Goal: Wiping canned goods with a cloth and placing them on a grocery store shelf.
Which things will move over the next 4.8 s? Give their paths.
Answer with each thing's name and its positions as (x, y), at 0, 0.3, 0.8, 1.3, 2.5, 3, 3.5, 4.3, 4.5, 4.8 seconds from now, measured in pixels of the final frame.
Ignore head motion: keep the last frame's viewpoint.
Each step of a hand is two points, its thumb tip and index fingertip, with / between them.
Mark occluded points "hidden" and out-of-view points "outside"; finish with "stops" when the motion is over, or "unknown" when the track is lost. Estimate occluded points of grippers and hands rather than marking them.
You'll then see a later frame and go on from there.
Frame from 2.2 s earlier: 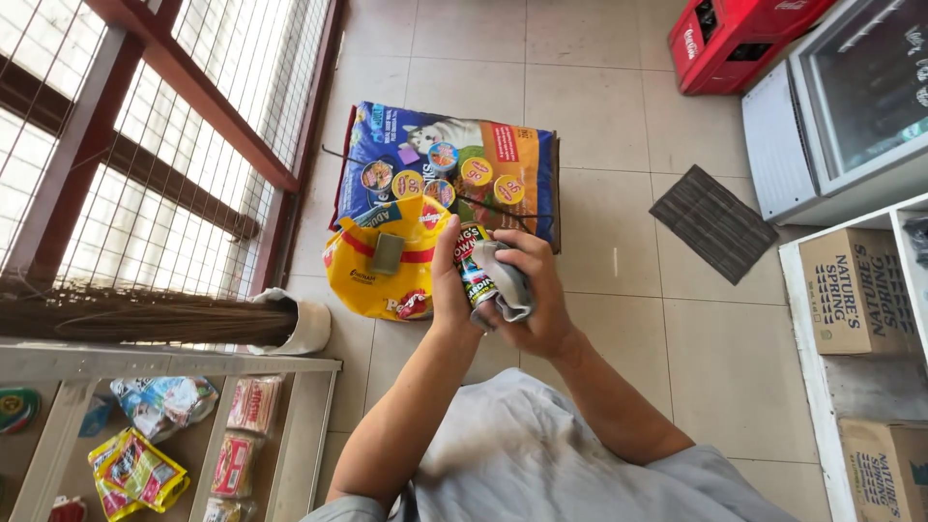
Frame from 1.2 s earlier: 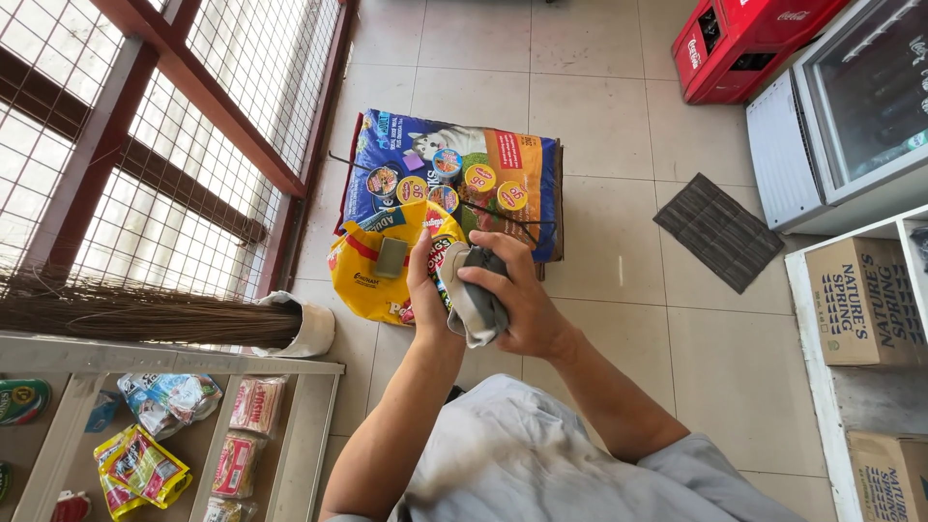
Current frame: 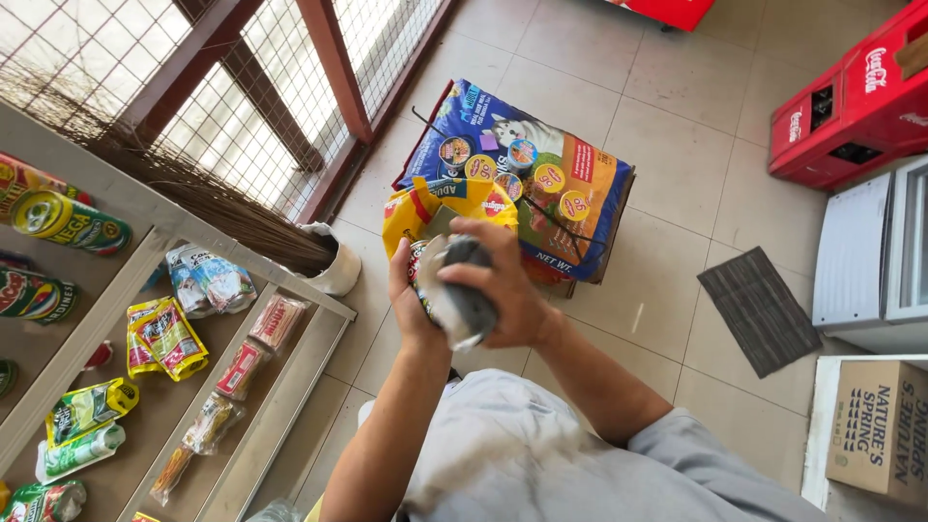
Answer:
gray and white cloth: (458, 293) (433, 304) (426, 381) (447, 464) (586, 373) (433, 381) (308, 403) (526, 374) (510, 365) (533, 358)
Young's Town sardine can: (422, 278) (384, 304) (368, 373) (402, 444) (539, 371) (377, 407) outside outside outside outside
left hand: (397, 245)/(441, 238) (351, 258)/(399, 246) (349, 306)/(391, 312) (405, 359)/(443, 380) (496, 300)/(530, 308) (341, 352)/(378, 344) (62, 485)/(13, 470) outside outside outside
right hand: (443, 329)/(435, 272) (414, 332)/(407, 283) (393, 405)/(404, 352) (413, 477)/(432, 433) (553, 408)/(577, 340) (423, 406)/(404, 364) (291, 399)/(285, 388) (510, 361)/(530, 363) (499, 347)/(515, 354) (527, 343)/(545, 348)

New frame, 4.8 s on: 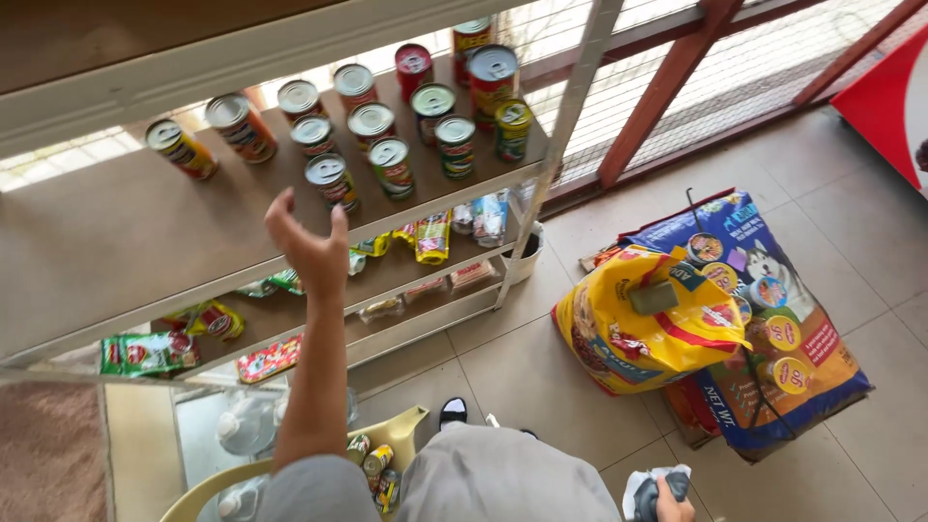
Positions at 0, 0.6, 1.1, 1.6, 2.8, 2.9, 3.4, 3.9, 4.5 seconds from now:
gray and white cloth: (652, 493) outside (898, 477) (514, 377) (532, 474) (525, 471) (499, 454) (564, 445) outside
yellow-green Mega sardine can: hidden hidden hidden (274, 455) (241, 435) (223, 434) (274, 424) (423, 441) (679, 470)
left hand: (341, 217)/(296, 195) (591, 374)/(587, 359) (533, 409)/(525, 399) outside (253, 439)/(235, 433) (230, 438)/(222, 434) (256, 410)/(279, 402) (555, 370)/(580, 394) (703, 436)/(706, 477)
right hand: (661, 477)/(670, 496) outside outside (511, 357)/(507, 361) (520, 454)/(532, 465) (513, 451)/(525, 462) (489, 433)/(499, 440) (526, 464)/(580, 403) (668, 511)/(741, 511)

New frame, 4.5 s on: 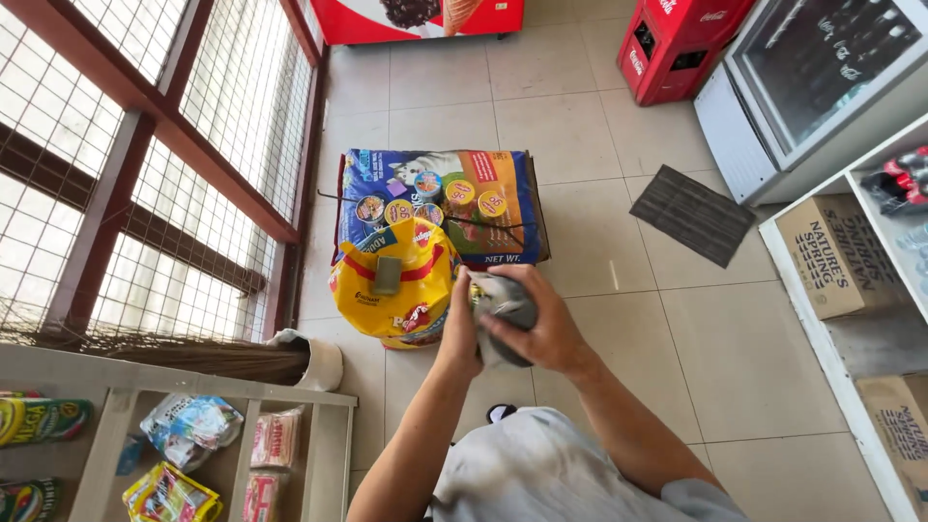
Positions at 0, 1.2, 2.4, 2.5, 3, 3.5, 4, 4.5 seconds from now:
gray and white cloth: (503, 313) (592, 317) (668, 253) (628, 254) (585, 261) (557, 277) (589, 271) (652, 265)
yellow-green Mega sardine can: (477, 296) hidden (621, 271) (612, 270) (560, 263) (559, 275) (559, 286) (610, 290)
left hand: (456, 267)/(495, 276) (560, 271)/(600, 291) (595, 214)/(625, 236) (578, 206)/(609, 227) (545, 206)/(586, 230) (526, 218)/(571, 242) (557, 236)/(577, 256) (623, 244)/(630, 248)
right hand: (484, 324)/(495, 271) (571, 348)/(592, 280) (631, 255)/(650, 209) (600, 288)/(628, 211) (564, 316)/(582, 215) (533, 306)/(551, 226) (563, 265)/(578, 227) (628, 256)/(649, 220)

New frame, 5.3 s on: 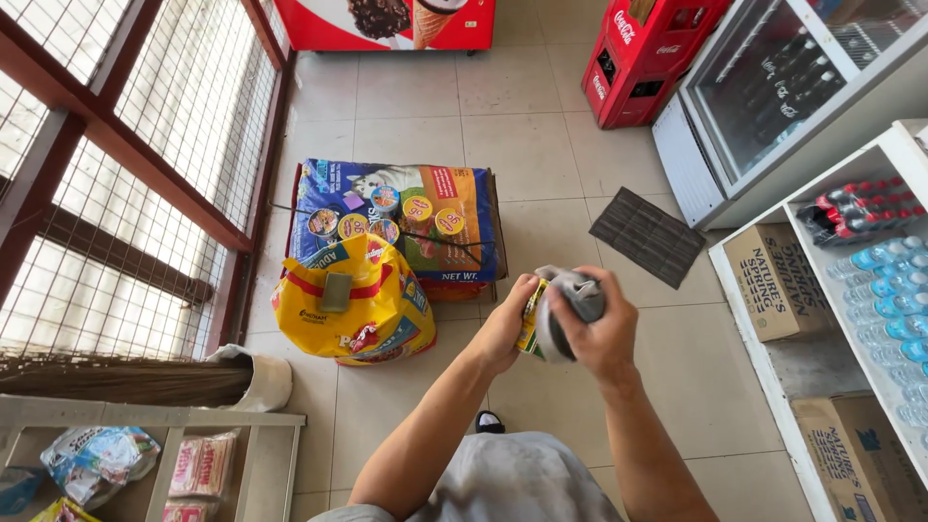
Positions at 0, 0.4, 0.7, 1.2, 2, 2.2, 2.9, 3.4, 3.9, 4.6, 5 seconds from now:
gray and white cloth: (570, 309) (510, 299) (496, 302) (411, 336) (218, 456) (208, 489) (269, 464) (303, 412) (274, 389) outside outside
yellow-green Mega sardine can: (534, 319) (488, 280) (452, 298) (389, 330) (210, 504) (199, 521) (273, 473) (296, 411) hidden hidden outside
left hand: (534, 276)/(549, 283) (498, 272)/(505, 267) (457, 269)/(478, 262) (352, 308)/(402, 290) (132, 443)/(217, 425) (135, 455)/(219, 445) (261, 423)/(286, 416) (254, 380)/(316, 372) (243, 390)/(267, 377) outside outside
right hand: (542, 296)/(570, 274) (490, 334)/(509, 266) (478, 304)/(484, 269) (395, 393)/(401, 287) (201, 488)/(208, 432) outside/(190, 457) (240, 483)/(266, 436) (285, 484)/(286, 371) (280, 422)/(233, 373) outside outside

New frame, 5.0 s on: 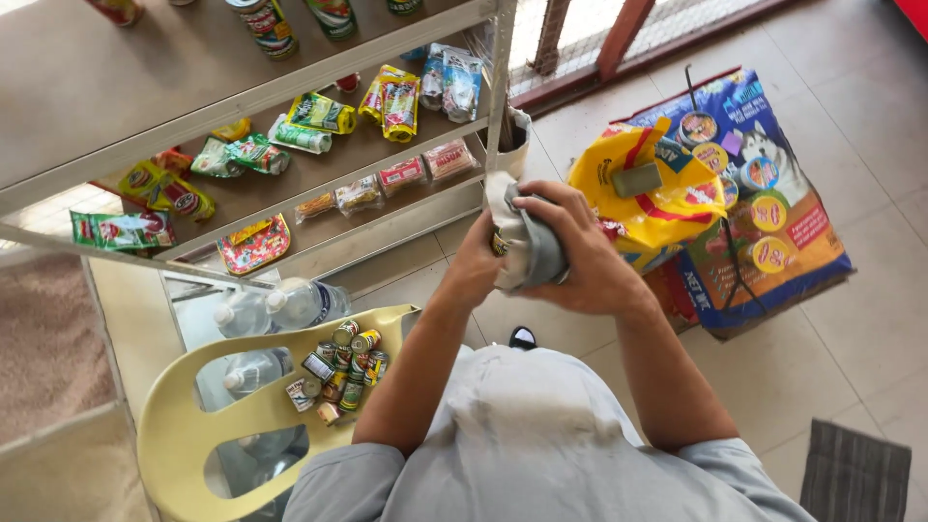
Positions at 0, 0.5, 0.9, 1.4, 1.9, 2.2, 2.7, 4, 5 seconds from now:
gray and white cloth: (525, 236) (542, 238) (543, 227) (531, 228) (582, 236) (627, 257) (665, 252) (738, 276) (582, 248)
yellow-green Mega sardine can: (499, 239) (498, 226) (502, 219) (501, 200) (545, 228) (583, 225) (609, 213) (670, 270) (537, 230)
left hand: (533, 261)/(525, 208) (542, 256)/(532, 205) (532, 246)/(535, 195) (524, 233)/(537, 179) (564, 260)/(581, 215) (595, 254)/(617, 204) (627, 251)/(652, 192) (710, 314)/(718, 257) (577, 264)/(570, 224)
right hand: (509, 288)/(516, 198) (525, 271)/(524, 215) (517, 252)/(522, 197) (498, 250)/(516, 199) (539, 256)/(567, 200) (578, 273)/(617, 223) (627, 281)/(645, 225) (705, 302)/(706, 245) (550, 282)/(554, 230)

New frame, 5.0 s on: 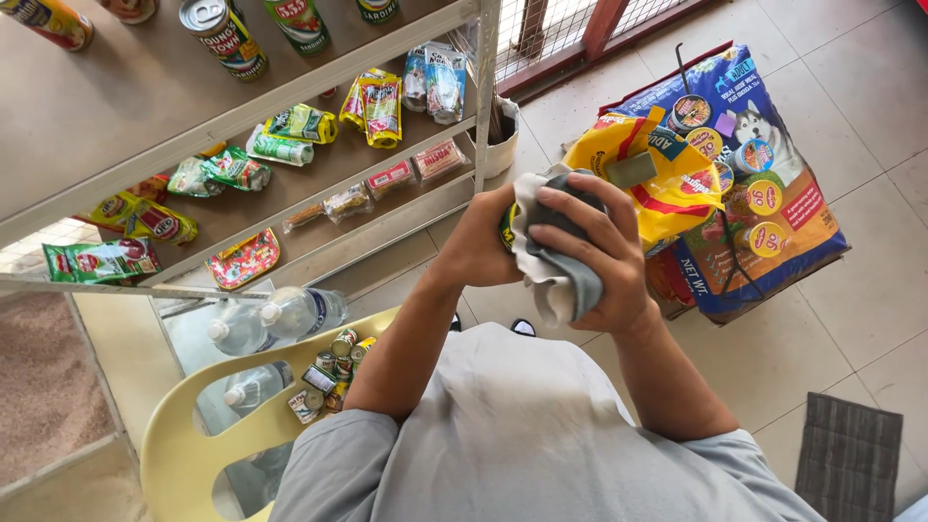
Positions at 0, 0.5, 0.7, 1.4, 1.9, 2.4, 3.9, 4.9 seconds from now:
gray and white cloth: (557, 246) (552, 227) (538, 221) (511, 237) (521, 229) (541, 236) (849, 327) (861, 313)
yellow-green Mega sardine can: (512, 229) (497, 227) (491, 237) hidden hidden (508, 217) (798, 292) (866, 283)
left hand: (555, 261)/(545, 221) (524, 280)/(527, 235) (519, 280)/(521, 235) (517, 243)/(528, 186) (520, 253)/(517, 212) (541, 247)/(548, 197) (780, 343)/(833, 313) outside/(875, 289)
right hand: (526, 284)/(528, 229) (523, 265)/(522, 218) (509, 263)/(511, 204) (479, 270)/(488, 212) (491, 257)/(496, 202) (515, 265)/(521, 222) (796, 313)/(892, 296) (856, 301)/(897, 309)

